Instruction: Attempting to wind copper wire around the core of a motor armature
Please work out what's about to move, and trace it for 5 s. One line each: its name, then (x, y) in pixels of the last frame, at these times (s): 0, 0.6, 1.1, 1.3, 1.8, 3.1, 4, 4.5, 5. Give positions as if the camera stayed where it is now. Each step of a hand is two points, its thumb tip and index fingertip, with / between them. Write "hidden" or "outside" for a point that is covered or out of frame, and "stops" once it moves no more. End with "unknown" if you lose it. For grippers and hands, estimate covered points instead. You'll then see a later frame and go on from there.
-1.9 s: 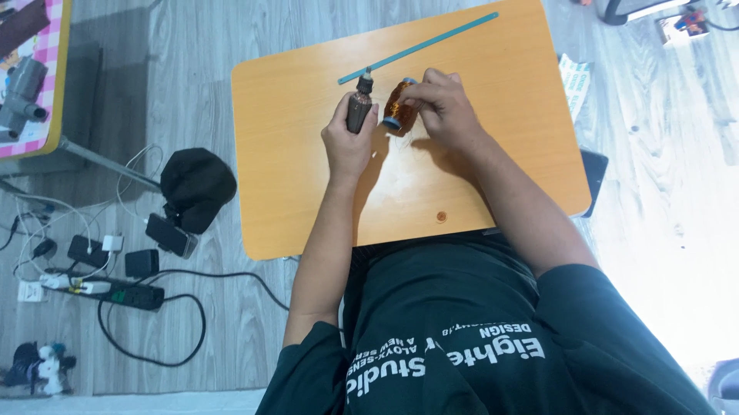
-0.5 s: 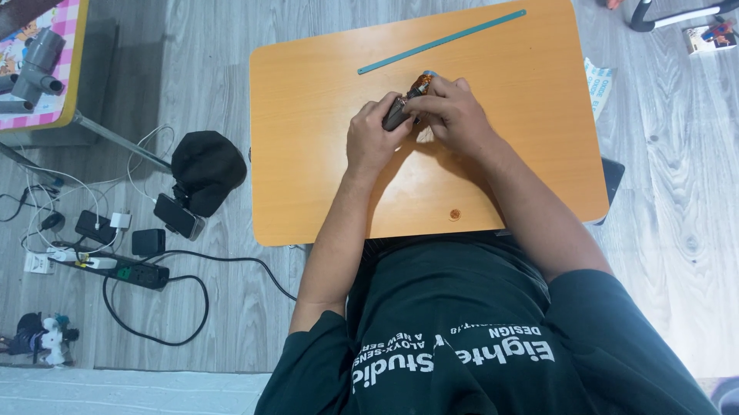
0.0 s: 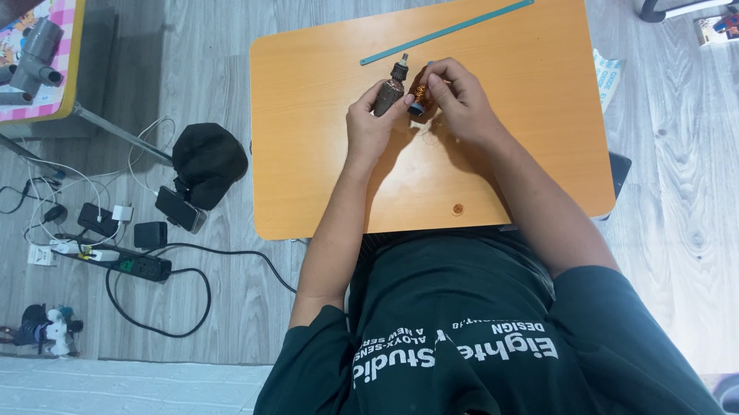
motor armature: (389, 93) (384, 91) (388, 92) (385, 95) (388, 96) (397, 93) (372, 89) (390, 93) (402, 106)
left hand: (412, 95)/(403, 97) (408, 93)/(396, 84) (410, 102)/(394, 83) (397, 111)/(392, 84) (405, 106)/(396, 83) (393, 88)/(401, 81) (368, 79)/(380, 80) (403, 96)/(393, 80) (417, 111)/(407, 85)
right hand: (429, 77)/(424, 85) (429, 84)/(426, 90) (406, 107)/(409, 105) (396, 108)/(396, 110) (405, 102)/(405, 99) (411, 97)/(412, 95) (435, 80)/(436, 84) (420, 103)/(418, 107) (416, 107)/(417, 114)

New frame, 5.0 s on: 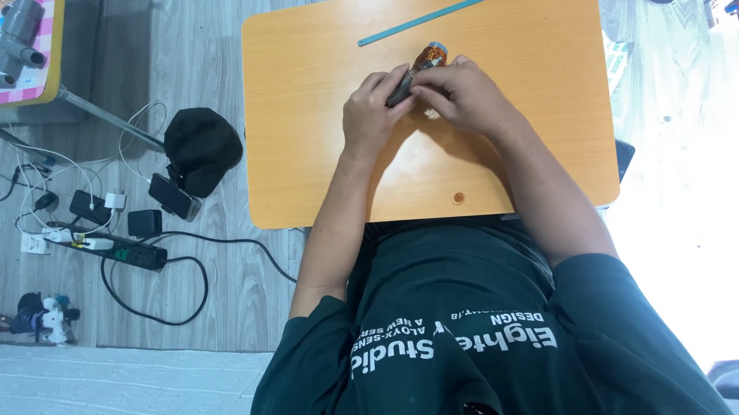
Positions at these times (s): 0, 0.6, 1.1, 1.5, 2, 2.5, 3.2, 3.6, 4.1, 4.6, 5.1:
motor armature: (401, 89) (422, 105) (411, 95) (414, 103) (422, 110) (425, 111) (422, 107) (382, 72) (370, 72) (397, 84) (385, 74)
thin copper wire strand: hidden (437, 86) (439, 65) (441, 67) (429, 82) (439, 76) (446, 58) (462, 47) (425, 88) (411, 76) (403, 88)
left hand: (416, 94)/(406, 67) (431, 114)/(428, 86) (425, 106)/(415, 73) (424, 113)/(422, 82) (434, 124)/(433, 90) (440, 125)/(436, 94) (440, 121)/(433, 92) (396, 70)/(392, 59) (364, 58)/(378, 66) (416, 87)/(399, 61) (401, 70)/(401, 61)
right hand: (416, 90)/(417, 98) (430, 72)/(436, 77) (445, 55)/(449, 58) (445, 51)/(446, 52) (421, 64)/(435, 74) (429, 50)/(442, 58) (448, 37)/(453, 44) (483, 37)/(483, 42) (448, 101)/(445, 90) (416, 73)/(415, 81) (411, 89)/(406, 93)

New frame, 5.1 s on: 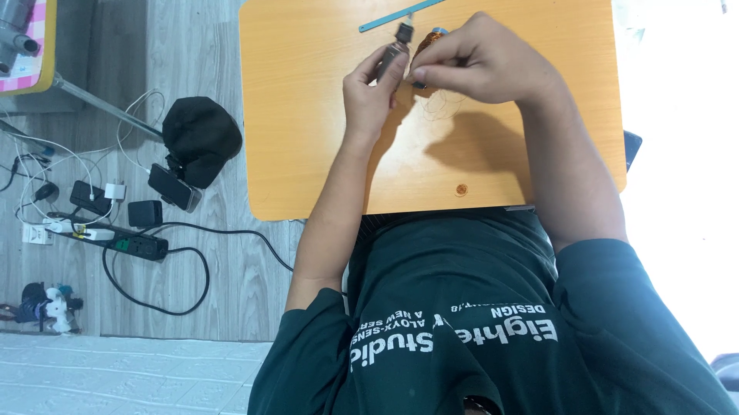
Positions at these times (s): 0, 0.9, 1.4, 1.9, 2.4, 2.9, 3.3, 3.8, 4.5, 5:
motor armature: (388, 61) (373, 58) (395, 77) (397, 86) (413, 81) (423, 87) (401, 78) (371, 57) (371, 60) (389, 65)
thin copper wire strand: (406, 75) (410, 79) hidden hidden hidden hidden hidden (401, 55) (402, 46) (410, 62)
left hand: (404, 56)/(405, 48) (360, 43)/(379, 45) (417, 75)/(407, 43) (417, 78)/(402, 89) (433, 82)/(420, 66) (439, 97)/(426, 65) (423, 84)/(401, 51) (376, 51)/(371, 37) (355, 45)/(374, 51) (407, 62)/(392, 46)
right hand: (416, 76)/(410, 81) (430, 94)/(427, 99) (415, 73)/(410, 85) (409, 75)/(404, 88) (397, 46)/(389, 57) (414, 26)/(420, 29) (423, 36)/(436, 38) (414, 57)/(422, 74) (424, 53)/(421, 60) (422, 68)/(410, 67)

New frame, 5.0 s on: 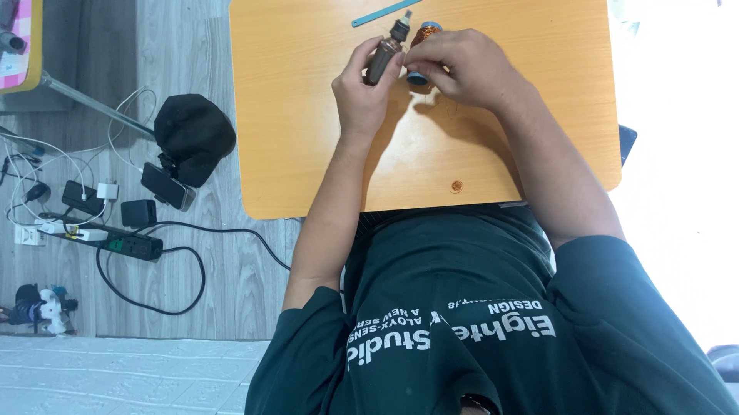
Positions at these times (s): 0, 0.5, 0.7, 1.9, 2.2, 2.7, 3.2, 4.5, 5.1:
motor armature: (382, 61) (382, 59) (373, 56) (373, 35) (372, 36) (374, 38) (381, 33) (402, 49) (403, 49)
left hand: (401, 57)/(386, 41) (400, 56)/(383, 39) (387, 48)/(375, 38) (360, 47)/(356, 42) (356, 45)/(361, 44) (357, 47)/(362, 40) (361, 48)/(376, 38) (386, 57)/(385, 34) (389, 59)/(382, 26)
right hand: (416, 64)/(403, 63) (417, 63)/(411, 64) (412, 65)/(402, 65) (393, 81)/(375, 72) (404, 64)/(384, 55) (386, 91)/(367, 85) (390, 69)/(409, 92) (396, 71)/(402, 45) (395, 68)/(404, 49)

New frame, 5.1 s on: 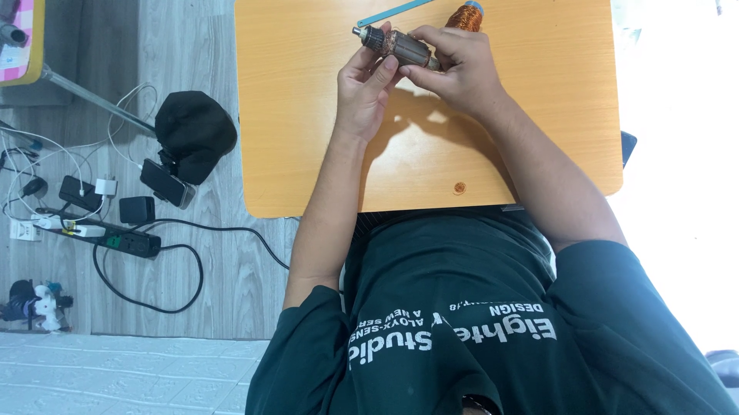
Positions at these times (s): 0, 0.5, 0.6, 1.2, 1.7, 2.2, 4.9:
motor armature: (408, 50) (405, 45) (396, 45) (386, 53) (385, 51) (382, 50) (407, 79)
left hand: (393, 60)/(387, 27) (398, 59)/(398, 36) (392, 57)/(395, 36) (371, 53)/(393, 39) (370, 53)/(390, 38) (368, 51)/(387, 35) (400, 63)/(399, 74)
right hand: (400, 68)/(409, 50) (401, 61)/(405, 38) (408, 54)/(408, 34) outside/(487, 21) outside/(504, 22) outside/(523, 19) unknown

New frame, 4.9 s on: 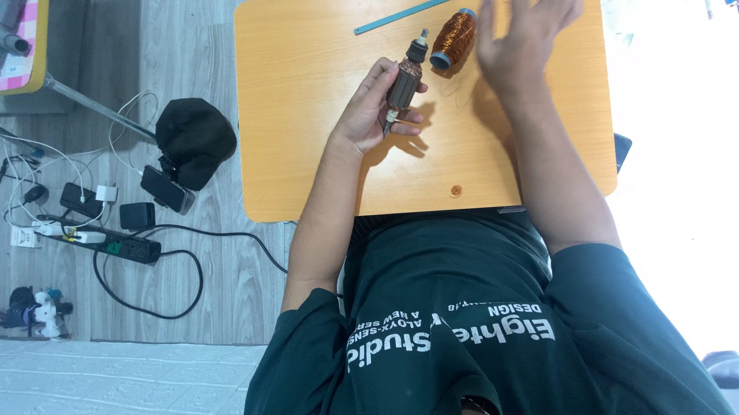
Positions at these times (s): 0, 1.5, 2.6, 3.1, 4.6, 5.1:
motor armature: (404, 85) (403, 88) (389, 81) (373, 75) (398, 94) (382, 76)
thin copper wire strand: (453, 84) (434, 76) (455, 85) (463, 90) (432, 63) (443, 83)
left hand: (397, 70)/(396, 80) (398, 73)/(392, 85) (379, 68)/(389, 66) (358, 63)/(385, 53) (388, 79)/(419, 63) (366, 64)/(393, 50)

